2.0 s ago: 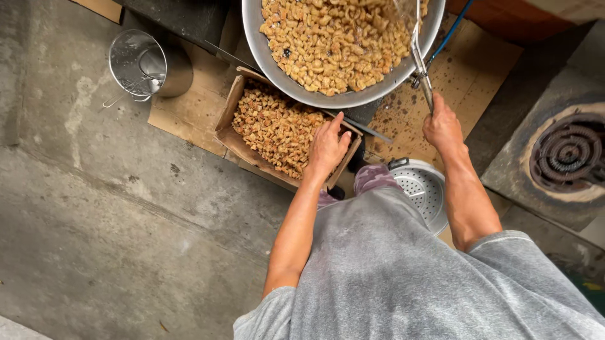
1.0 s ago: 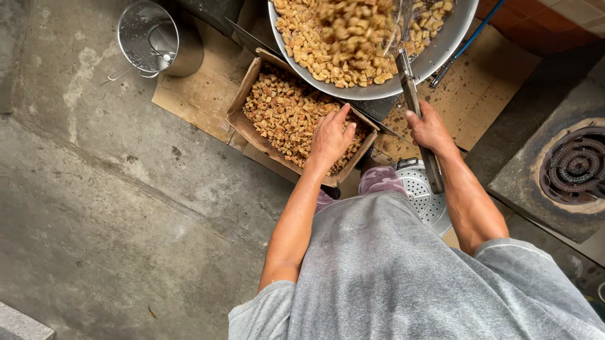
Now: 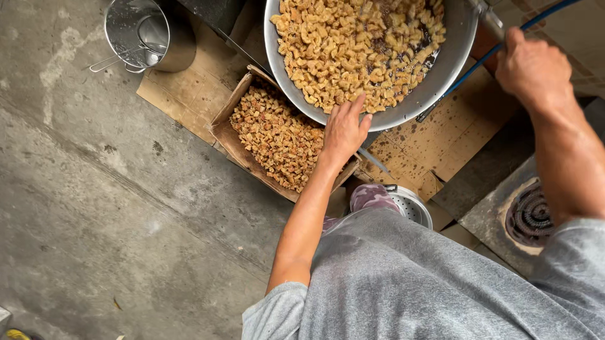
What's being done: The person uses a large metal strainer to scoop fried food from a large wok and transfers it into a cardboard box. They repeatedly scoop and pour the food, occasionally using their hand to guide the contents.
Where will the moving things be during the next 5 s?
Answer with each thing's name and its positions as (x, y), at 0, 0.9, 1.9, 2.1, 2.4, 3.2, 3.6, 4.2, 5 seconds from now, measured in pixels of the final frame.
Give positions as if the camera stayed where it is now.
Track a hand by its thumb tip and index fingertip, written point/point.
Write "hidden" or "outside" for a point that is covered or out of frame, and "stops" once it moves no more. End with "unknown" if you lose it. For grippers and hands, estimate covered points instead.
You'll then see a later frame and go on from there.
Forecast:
long-handled metal wire strainer: (484, 11) (429, 73) (506, 0) (389, 22) (414, 46) (424, 68) (460, 100) (425, 107) (423, 112)
left hand: (368, 118)/(360, 95) (395, 124)/(388, 95) (396, 123)/(386, 93) (397, 121)/(388, 93) (399, 118)/(390, 88) (406, 150)/(400, 120) (417, 190)/(411, 155) (398, 193)/(386, 158) (386, 201)/(386, 179)
right hand: (500, 55)/(515, 48) (474, 124)/(480, 107) outside (439, 35)/(435, 16) (480, 81)/(472, 56) (437, 122)/(442, 111) (431, 154)/(452, 137) (395, 150)/(401, 142) (389, 163)/(406, 150)

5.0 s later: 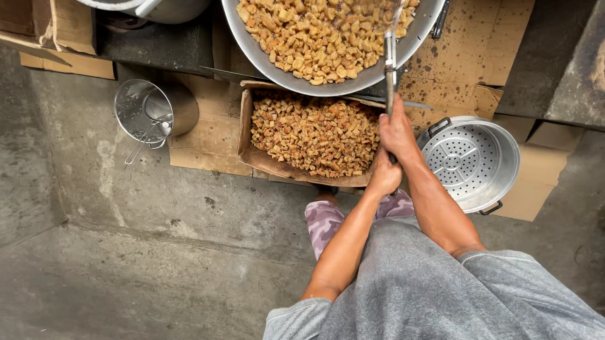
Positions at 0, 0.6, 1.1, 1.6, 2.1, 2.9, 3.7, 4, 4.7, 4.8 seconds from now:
long-handled metal wire strainer: (390, 40) (395, 73) (379, 64) (403, 78) (430, 134) (411, 143) (414, 176) (399, 173) (388, 155) (386, 154)
left hand: (404, 156)/(393, 133) (365, 166)/(365, 143) (363, 176)/(355, 143) (376, 181)/(377, 156) (373, 216)/(375, 195) (348, 214)/(356, 186) (336, 232)/(343, 214) (322, 221)/(338, 200) (314, 221)/(326, 191) (320, 221)/(332, 193)
right hand: (386, 114)/(399, 90) (367, 124)/(374, 113) (357, 129)/(364, 117) (372, 137)/(384, 122) (381, 176)/(396, 171) (362, 175)/(367, 170) (355, 197)/(373, 196) (343, 186)/(350, 183) (336, 182)/(340, 179) (338, 182)/(342, 179)

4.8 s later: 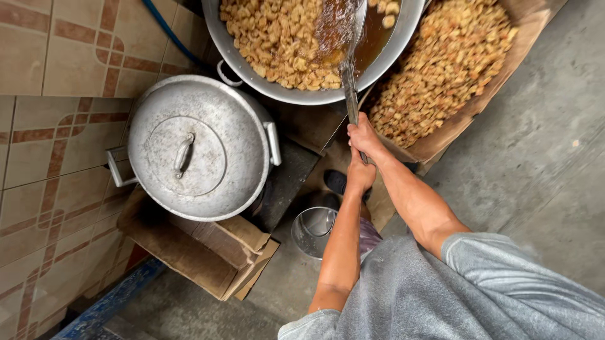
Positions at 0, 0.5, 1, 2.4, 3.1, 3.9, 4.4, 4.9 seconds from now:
long-handled metal wire strainer: (347, 64) (351, 43) (356, 68) (377, 10) (361, 5) outside outside outside
left hand: (371, 164)/(354, 138) (400, 171)/(365, 133) (416, 177)/(394, 140) (401, 91)/(365, 72) (405, 74)/(366, 72) (379, 25)/(335, 35) outside/(305, 16) outside/(275, 1)
right hand: (350, 125)/(352, 119) (362, 121)/(364, 108) (385, 134)/(393, 121) (443, 44)/(444, 16) (439, 13)/outside outside outside outside

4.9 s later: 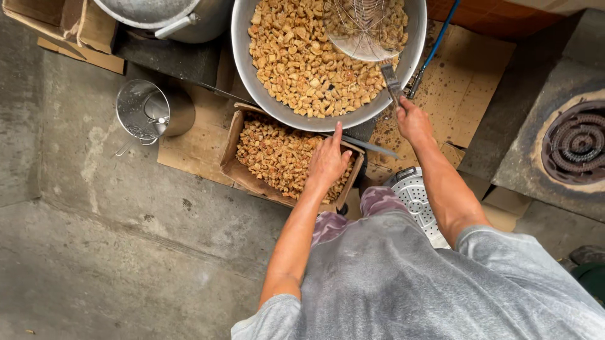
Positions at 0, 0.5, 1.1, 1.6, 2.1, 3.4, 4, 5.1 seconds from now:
long-handled metal wire strainer: (384, 62) (362, 39) (353, 32) (336, 46) (338, 52) (355, 76) (381, 92) (401, 68)
left hand: (349, 154)/(335, 122) (346, 130)/(332, 99) (339, 129)/(320, 101) (338, 128)/(319, 100) (335, 129)/(317, 105) (342, 131)/(326, 105) (345, 133)/(331, 105) (359, 133)/(346, 103)
right hand: (399, 111)/(401, 100) (390, 80)/(392, 71) (385, 70)/(383, 62) (378, 75)/(377, 68) (382, 77)/(381, 71) (400, 113)/(398, 97) (420, 125)/(417, 113) (421, 103)/(426, 89)

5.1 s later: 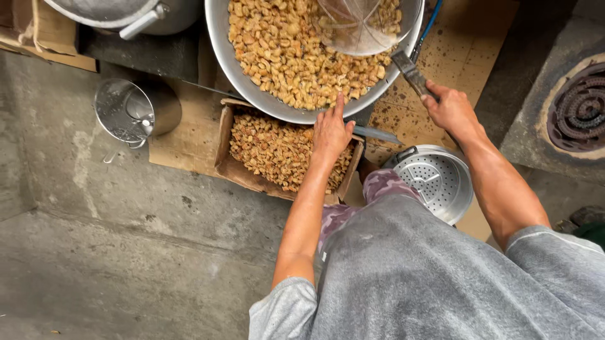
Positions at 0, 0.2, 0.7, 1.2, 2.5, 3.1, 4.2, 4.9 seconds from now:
long-handled metal wire strainer: (393, 53) (382, 34) (358, 30) (348, 35) (373, 62) (392, 70) outside outside
left hand: (353, 125)/(337, 94) (351, 124)/(336, 93) (341, 122)/(326, 92) (341, 121)/(323, 91) (344, 123)/(324, 95) (344, 123)/(326, 94) (348, 124)/(325, 97) (345, 129)/(321, 101)
right hand: (416, 89)/(421, 74) (412, 81)/(415, 69) (389, 71)/(390, 58) (382, 75)/(383, 64) (423, 92)/(418, 75) (434, 105)/(434, 87) (394, 37)/(396, 26) (386, 31)/(383, 21)

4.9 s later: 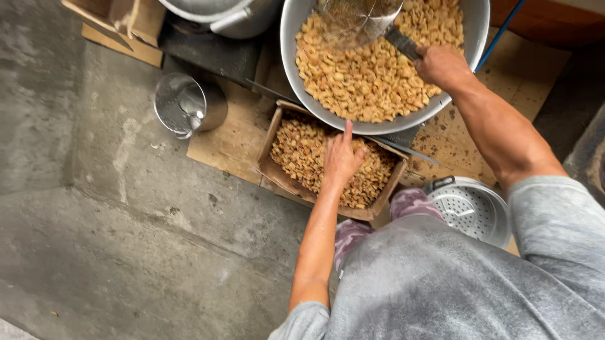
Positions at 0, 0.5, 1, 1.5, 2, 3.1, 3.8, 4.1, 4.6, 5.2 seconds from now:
long-handled metal wire strainer: (388, 32) (383, 54) (380, 76) (384, 88) (393, 106) (438, 81) (389, 81) (379, 94) (424, 68) (410, 54)
left hand: (365, 151)/(347, 122) (362, 154)/(345, 124) (368, 156)/(357, 125) (369, 158)/(357, 126) (388, 170)/(369, 138) (443, 192)/(428, 161) (405, 201)/(385, 167) (397, 197)/(378, 165) (422, 185)/(406, 146) (361, 147)/(339, 119)
right hand: (417, 68)/(416, 58) (414, 85)/(415, 77) (413, 106)/(412, 95) (419, 124)/(421, 113) (409, 144)/(412, 136) (428, 146)/(439, 127) (383, 142)/(388, 133) (376, 144)/(379, 141) (439, 137)/(448, 123) (446, 99)/(449, 86)

